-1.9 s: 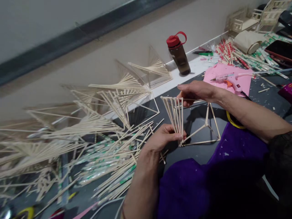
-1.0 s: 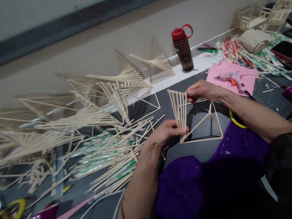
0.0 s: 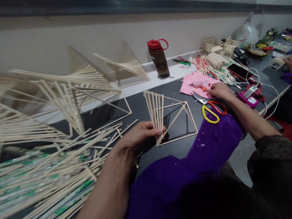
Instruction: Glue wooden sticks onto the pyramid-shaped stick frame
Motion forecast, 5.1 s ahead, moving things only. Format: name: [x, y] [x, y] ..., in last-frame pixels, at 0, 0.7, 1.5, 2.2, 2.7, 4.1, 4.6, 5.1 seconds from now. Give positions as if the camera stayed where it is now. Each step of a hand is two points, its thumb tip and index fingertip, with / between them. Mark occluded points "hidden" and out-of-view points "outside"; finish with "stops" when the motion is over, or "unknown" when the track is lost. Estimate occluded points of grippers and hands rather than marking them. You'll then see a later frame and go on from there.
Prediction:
pink hot glue gun: [204, 86] [189, 51] [180, 80] [177, 84] [176, 85] [177, 84] [175, 85] [177, 79]
right hand: [208, 92]/[213, 93] [197, 65]/[199, 67] [187, 85]/[187, 92] [184, 91]/[189, 96] [183, 90]/[187, 96] [185, 91]/[194, 98] [184, 92]/[193, 98] [187, 79]/[188, 90]

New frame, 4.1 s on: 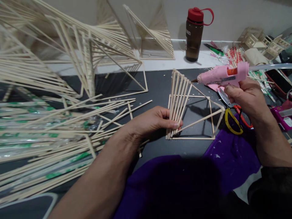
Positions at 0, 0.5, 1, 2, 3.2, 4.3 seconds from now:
pink hot glue gun: [225, 76] [224, 76] [231, 71] [235, 79] [233, 84] [233, 84]
right hand: [224, 88]/[231, 99] [223, 89]/[230, 100] [240, 73]/[227, 87] [235, 81]/[236, 88] [187, 85]/[187, 87] [185, 87]/[191, 88]

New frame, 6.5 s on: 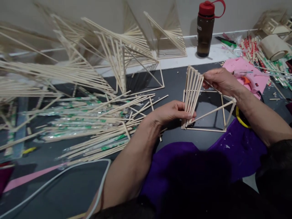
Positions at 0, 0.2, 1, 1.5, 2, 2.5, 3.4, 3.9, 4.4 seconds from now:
pyramid-shaped wooden stick frame: [204, 102] [204, 102] [203, 101] [203, 101] [203, 100] [201, 99] [190, 93] [190, 97] [198, 97]
left hand: [196, 119]/[194, 117] [195, 121]/[194, 117] [195, 121]/[194, 118] [195, 121]/[194, 119] [195, 121]/[194, 118] [194, 118]/[193, 115] [184, 117]/[182, 114] [182, 117]/[182, 115] [190, 118]/[190, 117]
right hand: [198, 74]/[203, 81] [198, 72]/[203, 81] [199, 74]/[208, 82] [200, 76]/[209, 82] [211, 61]/[207, 70] [277, 20]/[275, 19] [236, 126]/[234, 120] [228, 124]/[227, 123] [229, 123]/[229, 124]

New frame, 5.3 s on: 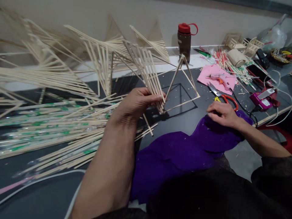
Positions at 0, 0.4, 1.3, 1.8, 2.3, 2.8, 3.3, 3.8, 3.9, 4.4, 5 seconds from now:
pyramid-shaped wooden stick frame: [162, 79] [157, 77] [175, 85] [175, 85] [173, 83] [163, 77] [167, 80] [174, 85] stops
left hand: [164, 99]/[162, 96] [165, 92]/[164, 91] [183, 98]/[181, 98] [183, 99]/[181, 98] [184, 97]/[181, 97] [175, 93]/[172, 92] [179, 96]/[176, 95] [183, 98]/[178, 98] stops
right hand: [209, 114]/[208, 115] [232, 92]/[223, 100] [184, 104]/[184, 101] [184, 105]/[186, 106] [186, 104]/[186, 105] [205, 81]/[207, 89] [203, 83]/[204, 84] [193, 95]/[194, 99] [195, 95]/[196, 99] [230, 83]/[228, 86] [227, 83]/[225, 87]

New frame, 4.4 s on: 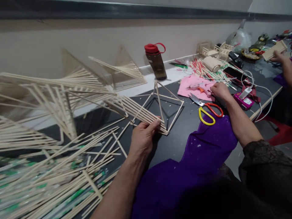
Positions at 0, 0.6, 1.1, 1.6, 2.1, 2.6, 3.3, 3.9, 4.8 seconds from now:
pyramid-shaped wooden stick frame: [151, 109] [151, 110] [152, 111] [151, 109] [145, 109] stops
pink hot glue gun: [201, 88] [201, 88] [201, 88] [201, 79] [191, 88] [182, 121] [173, 133] [171, 133] [167, 134]
right hand: [212, 89]/[211, 92] [210, 89]/[209, 93] [209, 90]/[209, 93] [206, 85]/[207, 87] [201, 96]/[203, 94] [193, 127]/[189, 126] [191, 131]/[180, 125] [188, 130]/[181, 125] [190, 130]/[179, 123]

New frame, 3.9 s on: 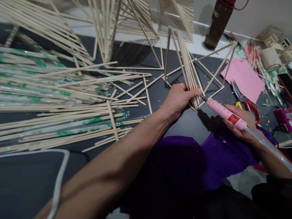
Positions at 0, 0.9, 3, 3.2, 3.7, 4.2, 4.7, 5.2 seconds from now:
pink hot glue gun: [227, 114] [228, 113] [272, 90] outside [274, 80] [250, 81] stops
right hand: [224, 119]/[220, 110] [224, 121]/[221, 107] [247, 105]/[243, 109] [260, 88]/[258, 92] [254, 81]/[252, 85] unknown

